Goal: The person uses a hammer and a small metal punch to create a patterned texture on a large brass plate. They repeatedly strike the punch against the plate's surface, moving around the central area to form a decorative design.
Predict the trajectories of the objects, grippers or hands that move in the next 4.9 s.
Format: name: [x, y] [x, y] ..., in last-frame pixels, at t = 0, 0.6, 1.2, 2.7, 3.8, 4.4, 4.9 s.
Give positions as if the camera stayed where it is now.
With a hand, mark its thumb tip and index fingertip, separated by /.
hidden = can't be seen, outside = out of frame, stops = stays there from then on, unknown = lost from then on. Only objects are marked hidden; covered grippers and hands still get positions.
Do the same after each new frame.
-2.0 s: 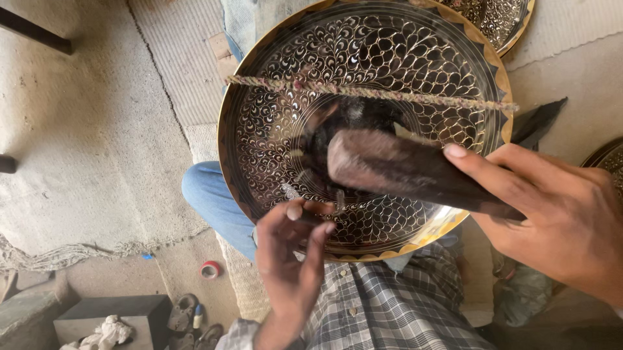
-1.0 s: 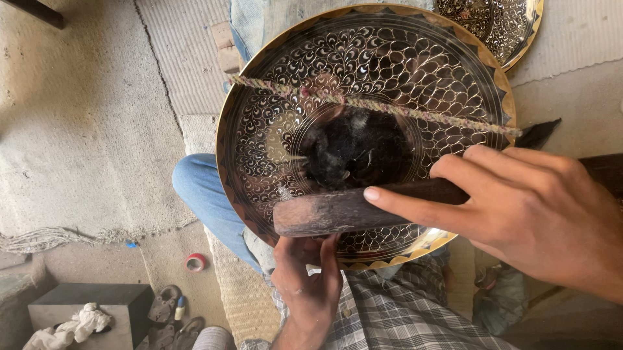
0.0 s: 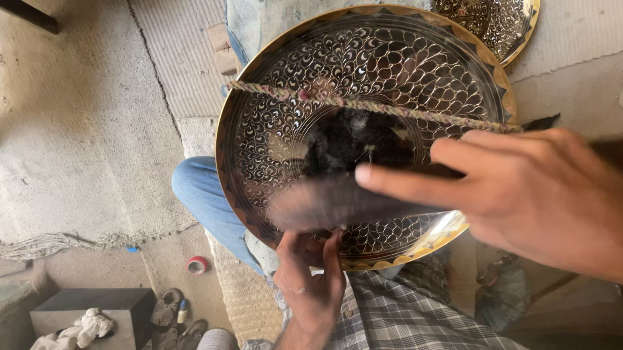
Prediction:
dark wooden mallet stick: [375, 197] [375, 197] [383, 201] [384, 179] [389, 195] [385, 193] [385, 189]
right hand: [451, 188]/[367, 177] [454, 190]/[367, 174] [455, 192]/[379, 178] [464, 201]/[389, 164] [470, 191]/[389, 169] [467, 192]/[391, 170] [472, 202]/[384, 164]

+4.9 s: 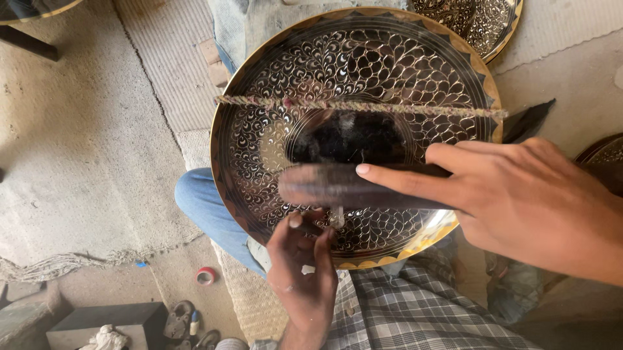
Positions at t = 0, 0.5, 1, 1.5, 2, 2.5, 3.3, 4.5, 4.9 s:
dark wooden mallet stick: [375, 187] [418, 177] [413, 183] [409, 188] [406, 187] [411, 181] [415, 178] [440, 192] [445, 186]
small metal punch: [308, 226] [327, 218] [328, 215] [328, 214] [330, 216] [331, 211] [323, 206] [348, 207] [350, 208]
left hand: [323, 233]/[294, 213] [339, 232]/[319, 206] [339, 232]/[319, 204] [340, 230]/[319, 201] [338, 229]/[315, 198] [336, 226]/[322, 200] [337, 225]/[322, 193] [347, 227]/[342, 193] [348, 226]/[347, 194]
right hand: [461, 193]/[371, 162] [462, 240]/[456, 153] [471, 216]/[429, 164] [478, 212]/[424, 171] [478, 210]/[421, 168] [478, 210]/[428, 157] [491, 208]/[444, 159] [479, 231]/[465, 172] [484, 228]/[472, 166]

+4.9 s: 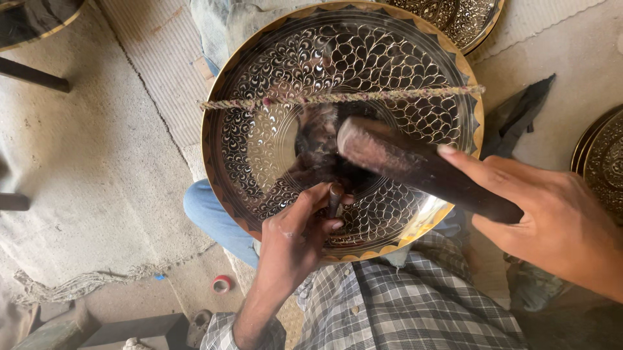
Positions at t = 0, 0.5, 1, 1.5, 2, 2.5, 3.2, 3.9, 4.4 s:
dark wooden mallet stick: [428, 171] [425, 186] [474, 134] [500, 124] [417, 184] [415, 188] [430, 162] [417, 183] [412, 183]
right hand: [474, 210]/[449, 148] [471, 214]/[437, 165] [489, 198]/[517, 125] [481, 259]/[485, 191] [485, 239]/[467, 190] [464, 233]/[452, 177] [466, 220]/[467, 152] [482, 218]/[446, 177] [470, 212]/[445, 164]

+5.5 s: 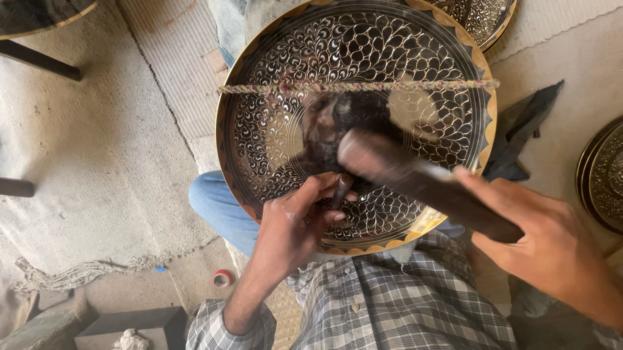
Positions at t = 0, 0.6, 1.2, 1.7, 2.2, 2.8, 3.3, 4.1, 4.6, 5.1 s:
dark wooden mallet stick: [428, 185] [430, 189] [435, 181] [471, 149] [461, 185] [476, 214] [466, 226] [466, 226] [468, 217] [553, 235]
small metal punch: [341, 191] [341, 194] [343, 194] [340, 191] [308, 188] [181, 242] [189, 245] [274, 213] [369, 198] [376, 217]
left hand: [332, 211]/[340, 177] [335, 211]/[340, 179] [334, 210]/[343, 180] [337, 209]/[340, 180] [322, 204]/[304, 172] [206, 237]/[163, 232] [214, 239]/[168, 235] [292, 223]/[277, 203] [363, 217]/[382, 181] [361, 227]/[393, 206]
right hand: [474, 235]/[464, 174] [479, 229]/[459, 171] [478, 223]/[461, 164] [490, 209]/[511, 139] [497, 217]/[518, 174] [489, 226]/[481, 201] [355, 310]/[331, 239] outside/[353, 321] [481, 224]/[481, 197] [507, 260]/[532, 233]

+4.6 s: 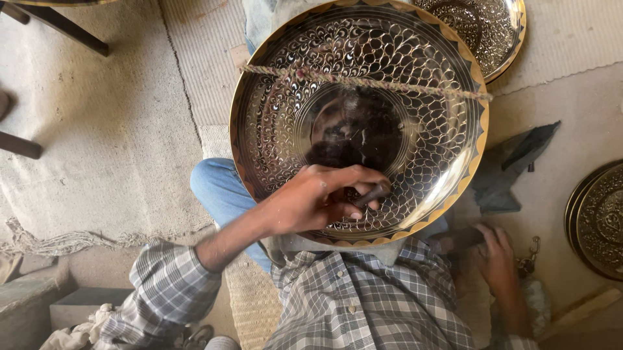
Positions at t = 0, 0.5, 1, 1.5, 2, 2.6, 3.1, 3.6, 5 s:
dark wooden mallet stick: [462, 239] [544, 258] [502, 253] [483, 226] [433, 225] [438, 225] [481, 224] [475, 232] [433, 209]
small metal punch: [371, 195] [375, 215] [377, 220] [377, 210] [376, 211] [378, 213] [378, 215] [378, 204] [376, 204]
left hand: [363, 213]/[386, 180] [359, 223]/[394, 206] [355, 221]/[391, 213] [358, 215]/[390, 199] [365, 220]/[397, 202] [365, 222]/[397, 201] [361, 221]/[396, 205] [365, 217]/[387, 189] [363, 212]/[389, 192]
right hand: [474, 248]/[477, 221] [496, 279]/[523, 255] [443, 259]/[470, 249] [442, 254]/[470, 234] [445, 251]/[474, 215] [447, 253]/[473, 214] [445, 257]/[463, 221] [432, 238]/[465, 219] [466, 245]/[467, 197]

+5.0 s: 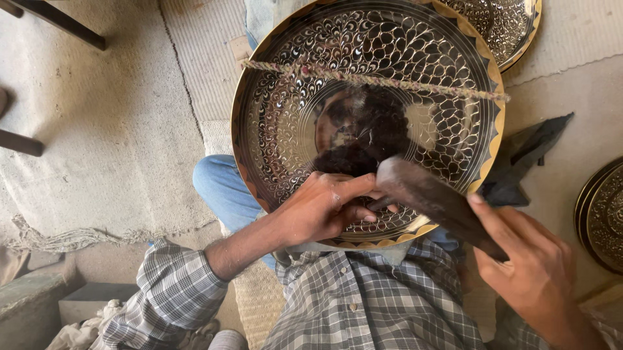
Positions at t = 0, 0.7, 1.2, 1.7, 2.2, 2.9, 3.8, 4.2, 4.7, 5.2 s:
dark wooden mallet stick: [440, 206] [485, 200] [441, 210] [483, 184] [452, 173] [431, 187] [455, 171] [463, 173] [452, 180] [463, 164]
small metal punch: [382, 203] [389, 203] [384, 204] [360, 187] [371, 192] [364, 195] [366, 186] [370, 186] [361, 188] [363, 184]
left hand: [368, 211]/[394, 190] [371, 212]/[397, 188] [356, 214]/[395, 190] [357, 203]/[363, 176] [363, 209]/[373, 179] [362, 205]/[362, 182] [366, 203]/[369, 177] [367, 203]/[372, 175] [358, 200]/[366, 176] [357, 198]/[365, 172]
right hand: [474, 243]/[476, 194] [472, 246]/[501, 191] [471, 247]/[476, 202] [486, 217]/[531, 173] [485, 225]/[495, 161] [487, 220]/[458, 176] [488, 223]/[493, 154] [490, 220]/[499, 160] [503, 205]/[498, 158] [488, 213]/[503, 155]

